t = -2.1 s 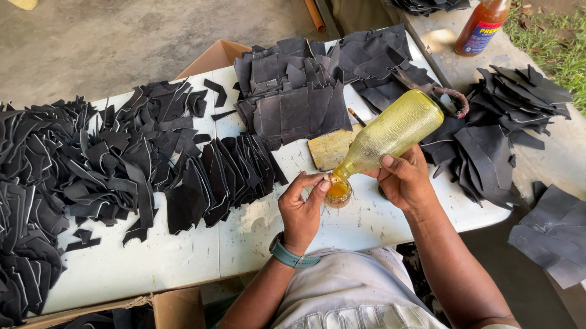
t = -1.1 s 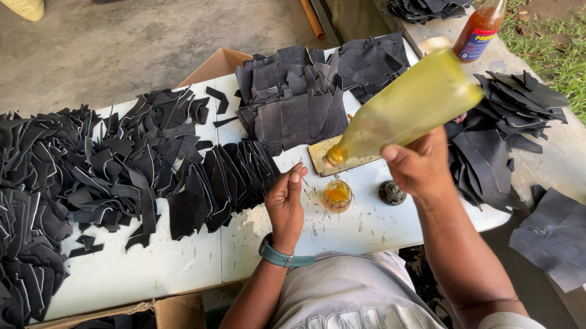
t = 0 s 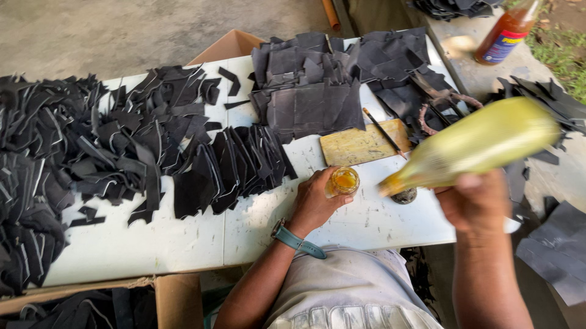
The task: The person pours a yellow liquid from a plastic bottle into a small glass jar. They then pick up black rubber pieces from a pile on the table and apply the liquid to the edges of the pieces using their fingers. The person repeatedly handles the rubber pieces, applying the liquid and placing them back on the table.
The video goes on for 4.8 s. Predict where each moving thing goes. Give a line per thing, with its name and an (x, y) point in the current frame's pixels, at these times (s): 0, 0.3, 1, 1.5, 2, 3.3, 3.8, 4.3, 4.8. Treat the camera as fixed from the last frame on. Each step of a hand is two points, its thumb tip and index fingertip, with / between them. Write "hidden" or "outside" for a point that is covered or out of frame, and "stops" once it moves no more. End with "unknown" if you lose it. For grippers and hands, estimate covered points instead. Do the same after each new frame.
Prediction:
yellow translucent plastic bottle: (476, 144) (455, 149) (65, 138) (82, 172) (78, 186) stops
small glass jar: (343, 182) (345, 184) (337, 188) (352, 180) (400, 175) (382, 172) stops
small bunch of black rubber pieces: (191, 190) (191, 190) (191, 190) (191, 190) (191, 190) (207, 174) (198, 171) (192, 176) (185, 172)
left hand: (351, 199)/(338, 168) (352, 193)/(333, 160) (110, 140)/(38, 140) (99, 182)/(49, 176) (339, 209)/(334, 173) (230, 188)/(204, 171) (195, 178)/(194, 175) (170, 168)/(173, 164) (156, 154)/(156, 151)
right hand: (463, 172)/(455, 146) (434, 176)/(448, 128) (377, 194)/(405, 135) (346, 204)/(371, 149) (389, 193)/(416, 146) (261, 206)/(247, 182) (254, 204)/(234, 180) (260, 194)/(256, 162) (234, 209)/(220, 178)

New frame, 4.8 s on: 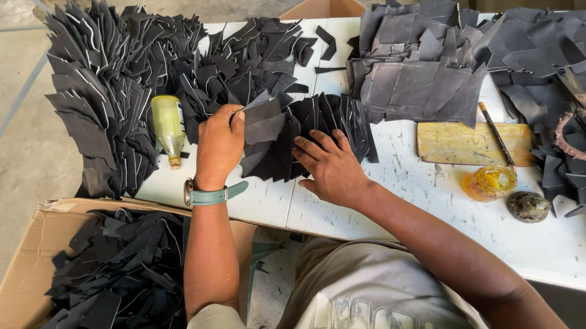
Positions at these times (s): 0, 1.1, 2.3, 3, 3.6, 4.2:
small bunch of black rubber pieces: (262, 135) (375, 172) (397, 206) (398, 207) stops
left hand: (240, 113)/(240, 110) (418, 208)/(409, 179) (393, 190)/(368, 140) (378, 191)/(380, 177) (375, 192)/(362, 156) (376, 198)/(372, 166)
right hand: (302, 184)/(295, 149) (432, 187)/(392, 178) (452, 210)/(418, 181) (436, 198)/(432, 190) (426, 198)/(426, 187) (428, 205)/(433, 185)

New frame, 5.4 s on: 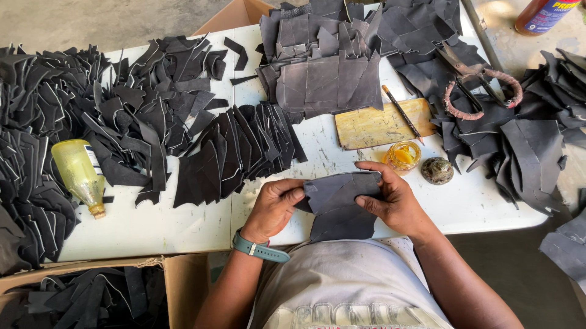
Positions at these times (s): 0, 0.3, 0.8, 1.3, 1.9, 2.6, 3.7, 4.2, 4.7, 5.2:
small bunch of black rubber pieces: (342, 206) (341, 207) (345, 210) (342, 207) (342, 203) (340, 203) (346, 197) (340, 196) (345, 192) (339, 188)
yellow stained wooden board: (385, 123) (385, 123) (385, 123) (385, 123) (384, 132) (424, 84) outside stops
thin black brush with orange tip: (403, 114) (403, 114) (403, 114) (403, 114) (405, 101) (446, 48) hidden outside outside hidden
left hand: (302, 193)/(308, 182) (303, 189)/(307, 182) (322, 196)/(321, 186) (318, 196)/(318, 188) (316, 192)/(316, 184) (315, 192)/(315, 184) (322, 185)/(321, 177) (317, 185)/(313, 178) stops
right hand: (357, 202)/(357, 167) (356, 203)/(358, 164) (382, 197)/(384, 166) (442, 133)/(437, 113) (406, 135)/(406, 85) (439, 74)/(448, 53) (585, 136)/outside (404, 180)/(410, 154) (398, 179)/(404, 157) (409, 192)/(412, 167)

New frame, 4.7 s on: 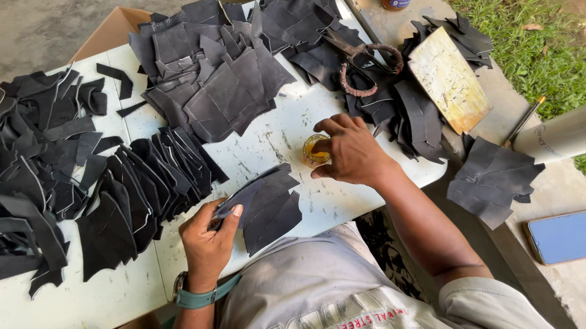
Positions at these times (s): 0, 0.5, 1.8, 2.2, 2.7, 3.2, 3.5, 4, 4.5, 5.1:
small bunch of black rubber pieces: (267, 207) (256, 208) (272, 234) (265, 229) (247, 210) (236, 190) (241, 190) (238, 198) (241, 196) (255, 193)
left hand: (238, 207)/(230, 200) (233, 211)/(228, 203) (247, 220)/(243, 209) (244, 218)/(239, 208) (232, 210)/(223, 207) (220, 211)/(219, 206) (226, 210)/(226, 206) (213, 220)/(206, 215) (227, 213)/(216, 210) (234, 216)/(227, 219)
right hand: (314, 178)/(313, 155) (325, 188)/(322, 163) (280, 227)/(264, 212) (278, 243)/(252, 210) (258, 256)/(235, 211) (299, 199)/(294, 164) (278, 232)/(266, 185) (291, 207)/(288, 155) (313, 182)/(312, 154) (340, 194)/(332, 159)

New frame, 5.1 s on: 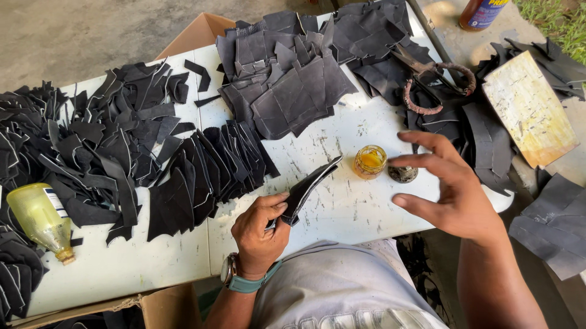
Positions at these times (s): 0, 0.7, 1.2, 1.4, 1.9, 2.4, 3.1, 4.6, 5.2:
right hand: (395, 204)/(391, 168) (358, 219)/(348, 174) (354, 199)/(355, 160) (352, 197)/(354, 160) (331, 228)/(325, 190) (370, 189)/(367, 162) (388, 219)/(375, 170) (352, 206)/(351, 179) (381, 176)/(374, 156)

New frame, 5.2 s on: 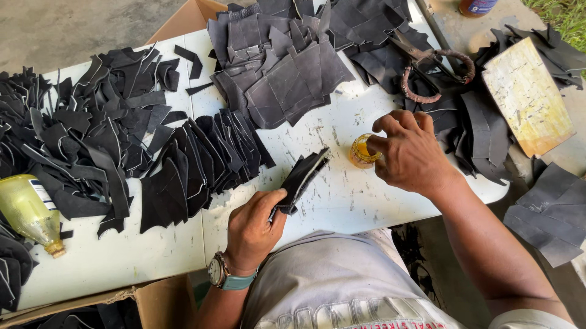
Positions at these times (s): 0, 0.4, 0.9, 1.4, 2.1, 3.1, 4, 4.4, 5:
small bunch of black rubber pieces: (301, 180) (302, 181) (306, 182) (310, 182) (308, 182) (309, 185) (302, 192) (311, 192) (312, 189)
right hand: (378, 165)/(370, 145) (368, 168)/(362, 147) (385, 194)/(377, 164) (357, 210)/(344, 167) (328, 223)/(317, 188) (353, 199)/(354, 156) (316, 229)/(300, 200) (322, 229)/(310, 209) (363, 174)/(359, 151)

